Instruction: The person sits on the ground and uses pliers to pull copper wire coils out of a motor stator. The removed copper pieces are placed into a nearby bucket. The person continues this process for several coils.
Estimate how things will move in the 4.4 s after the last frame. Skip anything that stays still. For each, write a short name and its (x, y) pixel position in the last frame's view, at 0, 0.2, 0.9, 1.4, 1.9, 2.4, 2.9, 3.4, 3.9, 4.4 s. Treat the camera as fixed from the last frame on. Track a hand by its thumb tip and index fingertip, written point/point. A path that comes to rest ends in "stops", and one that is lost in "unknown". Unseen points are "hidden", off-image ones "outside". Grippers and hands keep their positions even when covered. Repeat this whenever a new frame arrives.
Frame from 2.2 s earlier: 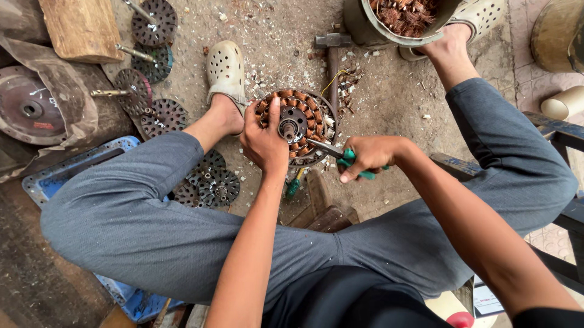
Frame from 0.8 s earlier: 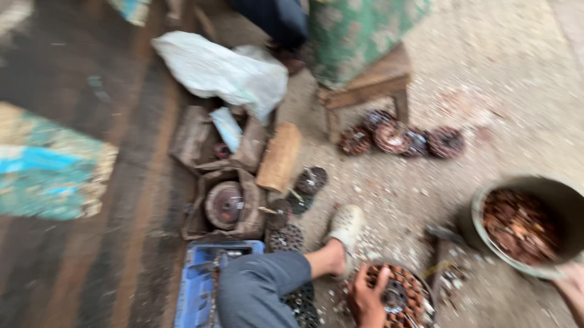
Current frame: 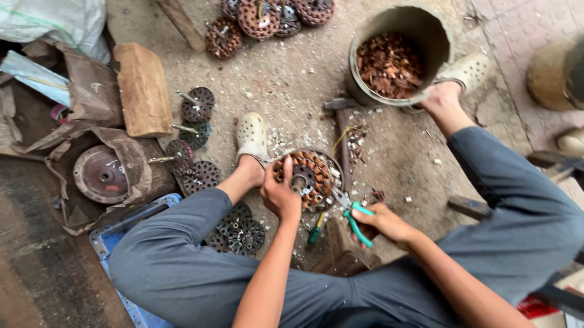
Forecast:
green-handled pliers: (352, 211) (352, 217) (428, 94) (409, 139) (360, 183) (357, 178) (352, 185) (347, 194) (359, 172) (351, 190)
motor stator with copper coils: (302, 179) (300, 184) (298, 176) (302, 166) (300, 165) (304, 163) (304, 167) (302, 165) stops
small copper wire coil: hidden (331, 193) (423, 63) hidden hidden hidden hidden hidden hidden hidden
left hand: (289, 162)/(280, 164) (288, 165)/(277, 167) (288, 157)/(281, 160) (282, 154)/(274, 145) (288, 144)/(278, 146) (291, 142)/(285, 145) (298, 145)/(286, 143) stops
right hand: (350, 212)/(350, 234) (357, 220)/(351, 237) (426, 119)/(448, 84) (403, 162)/(400, 151) (368, 196)/(354, 174) (367, 185)/(348, 164) (361, 194)/(350, 177) (347, 203)/(349, 209) (362, 182)/(361, 161) (350, 205)/(340, 202)

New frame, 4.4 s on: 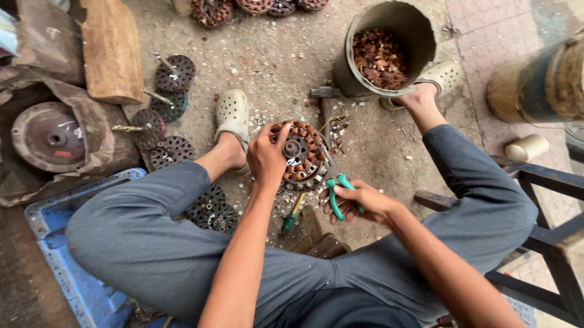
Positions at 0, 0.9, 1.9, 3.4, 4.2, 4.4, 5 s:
green-handled pliers: (337, 182) (345, 178) (398, 102) hidden (343, 187) (341, 186) (344, 206)
right hand: (336, 198)/(324, 194) (350, 188)/(345, 198) (405, 126)/(415, 100) (358, 205)/(332, 179) (347, 201)/(337, 172) (350, 198)/(339, 171) (346, 216)/(336, 210)

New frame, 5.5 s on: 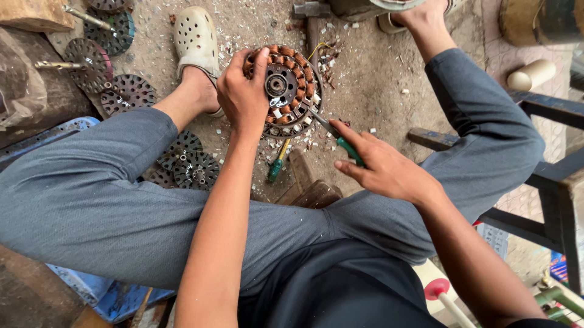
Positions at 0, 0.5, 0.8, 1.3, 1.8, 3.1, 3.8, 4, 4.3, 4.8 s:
green-handled pliers: (339, 139) (336, 134) (332, 127) (319, 126) (323, 138) (358, 156) (342, 153) (339, 152) (330, 141) (329, 133)
motor stator with copper coils: (278, 86) (274, 83) (280, 86) (280, 86) (277, 81) (275, 82) (290, 92) (286, 91) (281, 86) (280, 89)
left hand: (264, 51)/(252, 53) (264, 50)/(251, 50) (267, 53)/(249, 51) (266, 50)/(248, 46) (267, 51)/(254, 43) (277, 81)/(278, 69) (285, 101)/(295, 78) (256, 47)/(256, 34) (277, 51)/(260, 46) (283, 55)/(266, 50)
right hand: (338, 163)/(335, 120) (332, 164)/(320, 119) (334, 161)/(318, 115) (321, 159)/(308, 112) (321, 171)/(307, 126) (355, 183)/(355, 146) (353, 178)/(342, 136) (347, 171)/(336, 128) (341, 161)/(334, 129) (331, 139)/(327, 115)

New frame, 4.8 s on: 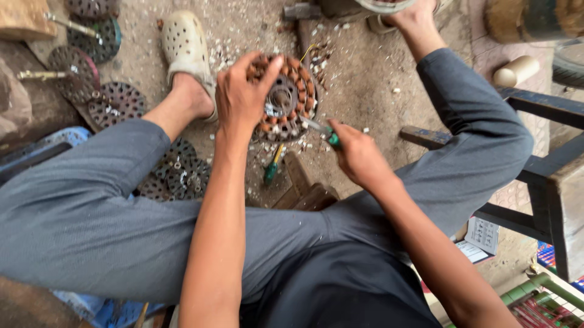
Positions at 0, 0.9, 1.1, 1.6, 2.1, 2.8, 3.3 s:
green-handled pliers: (330, 136) (323, 144) (324, 140) (338, 147) (326, 170) (401, 41) (329, 170)
small copper wire coil: hidden hidden hidden (316, 117) (308, 149) hidden hidden
left hand: (281, 58)/(262, 52) (284, 57)/(269, 57) (285, 55)/(271, 55) (287, 56)/(272, 58) (291, 57)/(274, 56) (285, 57)/(269, 56) (288, 55)/(275, 55)
right hand: (332, 142)/(328, 118) (313, 153)/(321, 152) (316, 147)/(324, 152) (364, 147)/(323, 158) (332, 183)/(329, 170) (398, 53)/(397, 53) (333, 175)/(312, 175)

